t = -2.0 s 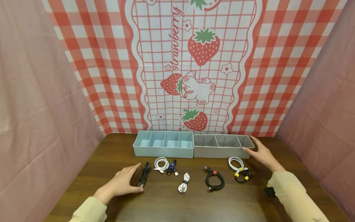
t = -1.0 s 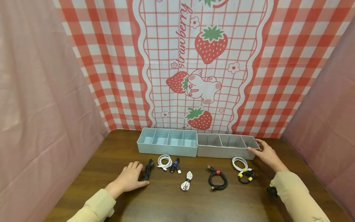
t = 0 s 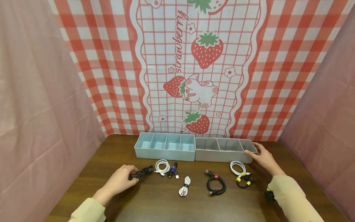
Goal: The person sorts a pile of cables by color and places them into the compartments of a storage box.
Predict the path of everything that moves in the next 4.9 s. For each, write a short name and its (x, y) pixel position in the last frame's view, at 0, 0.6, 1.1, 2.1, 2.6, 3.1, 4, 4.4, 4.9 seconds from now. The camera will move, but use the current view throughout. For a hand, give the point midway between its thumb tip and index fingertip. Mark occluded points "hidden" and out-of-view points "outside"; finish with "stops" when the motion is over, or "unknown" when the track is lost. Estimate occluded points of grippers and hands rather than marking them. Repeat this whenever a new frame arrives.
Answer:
black bundled cable: (142, 173) (144, 169) (143, 166) (140, 157) (139, 149) (141, 141) (141, 138) (142, 140) (142, 143)
left hand: (142, 175) (144, 169) (146, 163) (143, 154) (142, 146) (143, 138) (145, 135) (144, 137) (143, 139)

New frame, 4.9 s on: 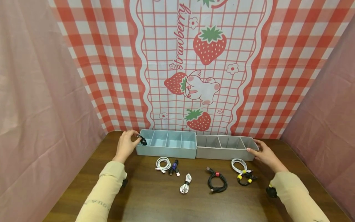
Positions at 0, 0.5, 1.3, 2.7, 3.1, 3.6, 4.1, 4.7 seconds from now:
left hand: (144, 136) (145, 134) (147, 136) (144, 139) (144, 138) (148, 140) (155, 146) (170, 157)

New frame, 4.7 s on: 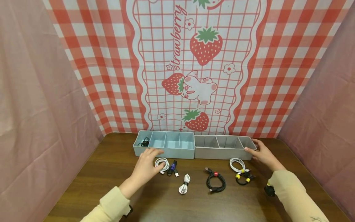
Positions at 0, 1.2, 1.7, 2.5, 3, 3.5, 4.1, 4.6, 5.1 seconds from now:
black cable with purple tie: (173, 168) (173, 168) (174, 170) (169, 169) (165, 166) (163, 163) (162, 157) (161, 149) (159, 142)
left hand: (169, 158) (174, 171) (173, 172) (170, 168) (167, 165) (164, 162) (164, 156) (161, 149) (159, 142)

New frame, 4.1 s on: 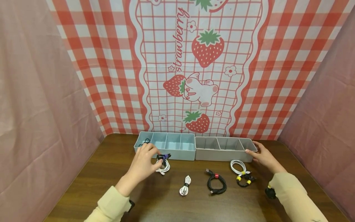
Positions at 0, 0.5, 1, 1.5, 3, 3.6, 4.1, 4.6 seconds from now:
black cable with purple tie: (164, 158) (162, 150) (160, 143) (159, 138) (157, 135) (158, 140) (158, 143) (159, 145)
left hand: (165, 157) (162, 150) (161, 143) (160, 137) (158, 135) (160, 140) stops

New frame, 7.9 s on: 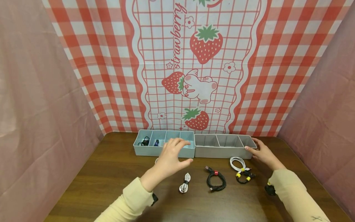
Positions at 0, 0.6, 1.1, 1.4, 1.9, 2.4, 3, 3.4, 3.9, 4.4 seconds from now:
left hand: (195, 151) (206, 159) (211, 166) (213, 171) (217, 179) (218, 183) (216, 188) (215, 190) (213, 188) (213, 182)

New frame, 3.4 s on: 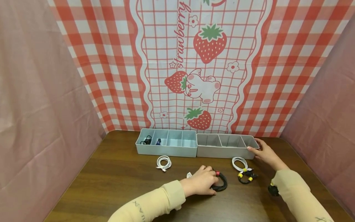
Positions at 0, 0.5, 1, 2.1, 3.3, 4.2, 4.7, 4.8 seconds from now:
black coiled cable with red tie: (219, 181) (217, 182) (216, 180) (210, 175) (206, 164) (197, 149) (190, 139) (189, 137)
left hand: (217, 190) (215, 188) (215, 182) (212, 172) (208, 160) (199, 145) (191, 135) (190, 134)

